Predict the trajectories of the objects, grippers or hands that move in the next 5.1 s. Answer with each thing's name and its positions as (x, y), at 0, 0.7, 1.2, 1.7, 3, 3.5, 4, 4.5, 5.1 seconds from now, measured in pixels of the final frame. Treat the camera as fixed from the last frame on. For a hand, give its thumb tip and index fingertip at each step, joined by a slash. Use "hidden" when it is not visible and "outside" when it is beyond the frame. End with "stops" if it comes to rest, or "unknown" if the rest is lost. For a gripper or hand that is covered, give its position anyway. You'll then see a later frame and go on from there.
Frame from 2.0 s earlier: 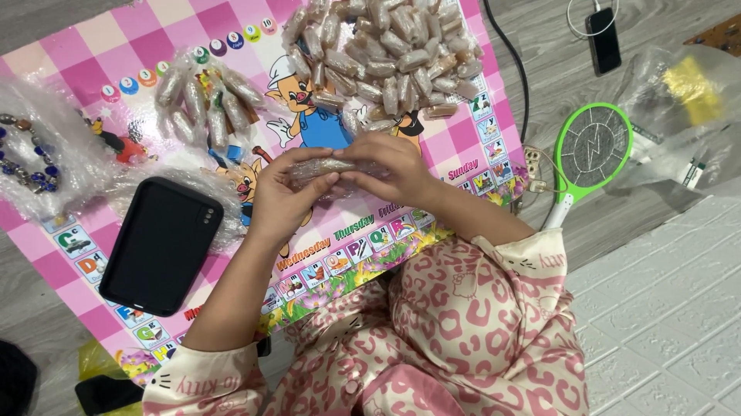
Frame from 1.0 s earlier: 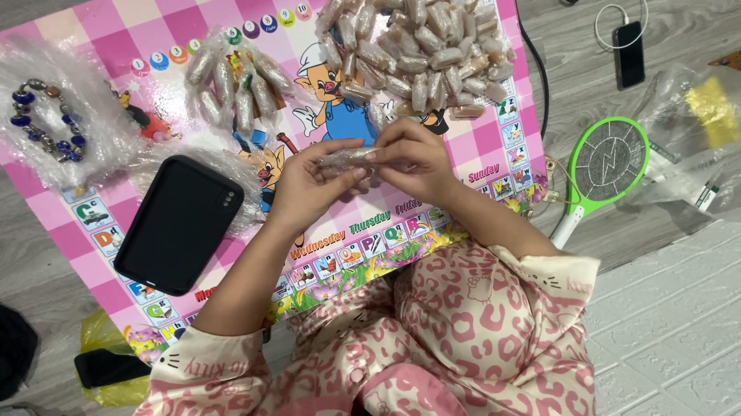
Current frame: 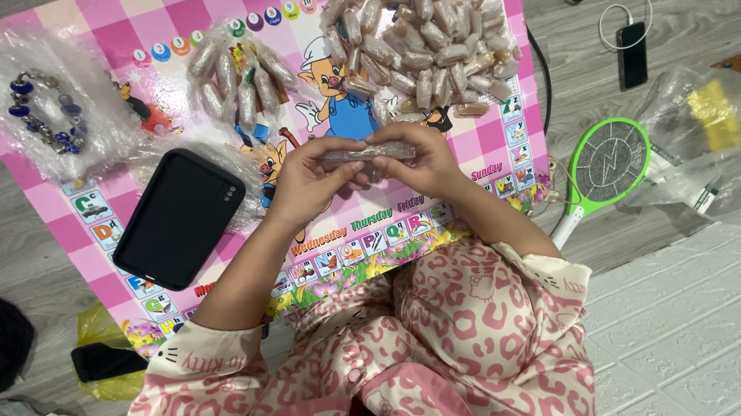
plastic-wrapped brown candy: (366, 153) (366, 156) (362, 156) (367, 170) (362, 157) (357, 150) (356, 154) (344, 144) (367, 157)
left hand: (358, 167)/(359, 146) (358, 168)/(363, 154) (363, 171)/(356, 141) (361, 178)/(366, 162) (365, 166)/(365, 151) (365, 163)/(355, 133) (370, 168)/(346, 130) (336, 149)/(352, 130) (366, 171)/(359, 147)
right hand: (376, 159)/(370, 140) (375, 160)/(372, 151) (374, 160)/(373, 146) (380, 187)/(392, 157) (385, 154)/(384, 157) (374, 153)/(376, 161) (385, 157)/(386, 175) (377, 162)/(360, 167) (429, 168)/(386, 143)

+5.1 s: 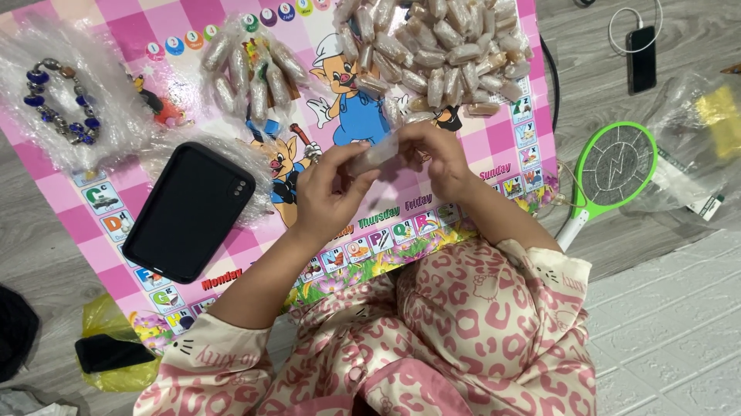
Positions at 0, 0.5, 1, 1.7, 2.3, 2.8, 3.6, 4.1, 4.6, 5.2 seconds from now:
plastic-wrapped brown candy: (375, 155) (383, 181) (385, 161) (393, 160) (389, 173) (391, 169) (384, 170) (392, 161) (385, 154) (388, 181)
left hand: (374, 169)/(368, 145) (371, 175)/(395, 182) (385, 172)/(385, 151) (382, 177)/(389, 152) (371, 174)/(394, 172) (374, 176)/(391, 168) (367, 170)/(385, 167) (383, 177)/(387, 153) (374, 165)/(382, 149) (370, 171)/(394, 186)
right hand: (437, 167)/(393, 142) (399, 195)/(382, 158) (392, 155)/(395, 167) (410, 134)/(415, 161) (414, 165)/(388, 142) (403, 165)/(403, 147) (398, 173)/(386, 157) (403, 156)/(411, 143) (412, 166)/(398, 151) (404, 184)/(395, 156)

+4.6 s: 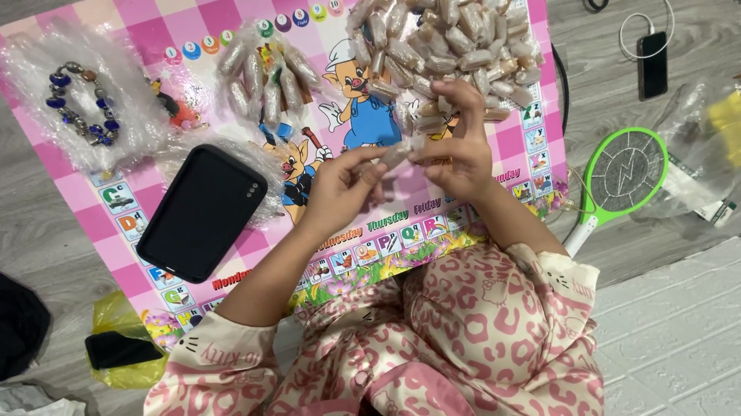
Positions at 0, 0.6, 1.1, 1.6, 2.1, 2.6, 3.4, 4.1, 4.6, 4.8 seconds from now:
plastic-wrapped brown candy: (395, 156) (398, 183) (398, 163) (394, 157) (383, 153) hidden hidden hidden hidden hidden
clear plastic wrapping sheet: hidden hidden hidden hidden hidden hidden (249, 160) (384, 165) (406, 169) (399, 167)
left hand: (383, 167)/(391, 151) (379, 173)/(403, 188) (382, 172)/(391, 158) (373, 161)/(382, 138) (357, 162)/(327, 118) (386, 185)/(383, 172) (380, 181)/(379, 185) (397, 182)/(397, 142) (385, 159)/(411, 155) (384, 155)/(408, 159)
right hand: (422, 169)/(408, 153) (414, 186)/(404, 158) (405, 150)/(415, 143) (403, 144)/(410, 151) (403, 137)/(412, 148) (268, 97)/(243, 76) (257, 141)/(256, 145) (398, 146)/(400, 137) (558, 16)/outside (563, 5)/outside

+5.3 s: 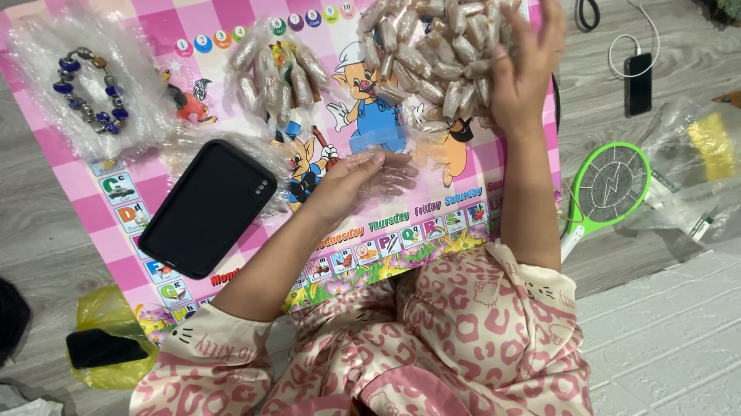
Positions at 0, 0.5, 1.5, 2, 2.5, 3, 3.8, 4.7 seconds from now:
small brown candy piece: hidden (514, 46) (519, 33) (394, 160) stops
left hand: (381, 156)/(404, 162) (380, 156)/(405, 165) (381, 157)/(404, 160) (374, 150)/(404, 139) (385, 163)/(403, 142) (385, 174)/(398, 156) (371, 165)/(388, 171) (382, 167)/(400, 164)
right hand: (495, 47)/(496, 14) (521, 52)/(510, 25) (533, 35)/(541, 19) (389, 168)/(408, 148) (395, 171)/(400, 147) (401, 172)/(396, 157) (401, 167)/(394, 163) (413, 174)/(390, 168)

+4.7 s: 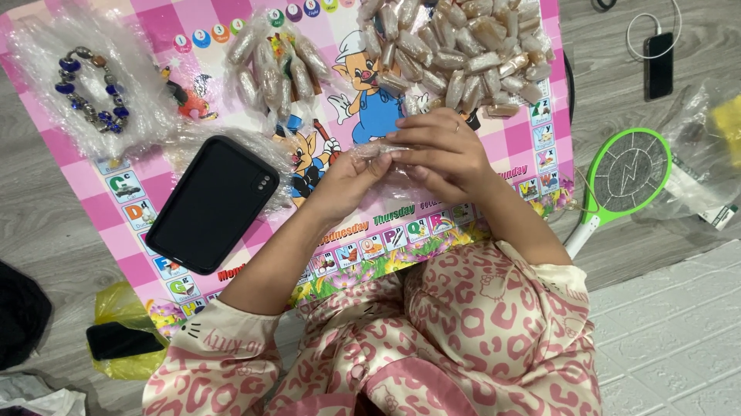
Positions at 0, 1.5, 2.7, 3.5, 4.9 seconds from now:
small brown candy piece: (390, 150) (387, 145) (397, 148) (390, 155) (392, 170)
left hand: (384, 158)/(402, 154) (386, 155)/(395, 136) (388, 159)/(394, 131) (394, 165)/(400, 142) (379, 173)/(397, 158)
right hand: (413, 165)/(390, 159) (405, 149)/(398, 152) (406, 156)/(407, 140) (410, 151)/(406, 157) (404, 149)/(455, 133)

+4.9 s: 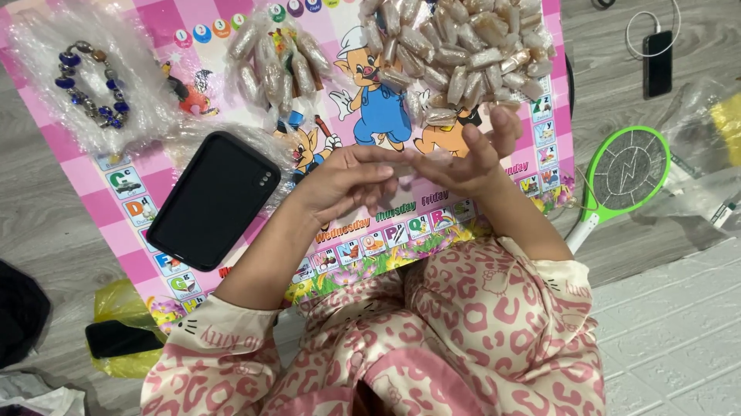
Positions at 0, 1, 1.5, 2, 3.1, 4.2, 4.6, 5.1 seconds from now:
clear plastic wrapping sheet: (394, 168) (386, 150) (399, 146) (399, 149) (408, 158) (393, 144) (400, 149) (397, 155)
small brown candy piece: (394, 168) (386, 150) (399, 146) (399, 149) (408, 158) (393, 144) (400, 149) (401, 154)
left hand: (381, 171)/(399, 156) (382, 157)/(400, 144) (388, 164)/(406, 150) (388, 159)/(403, 149) (396, 163)/(395, 121) (392, 154)/(394, 137) (395, 156)/(402, 140) (397, 160)/(395, 119)
right hand: (405, 147)/(457, 130) (398, 135)/(404, 137) (416, 140)/(426, 148) (414, 147)/(415, 150) (423, 138)/(427, 156) (424, 146)/(410, 136) (416, 131)/(416, 134) (425, 154)/(424, 147)

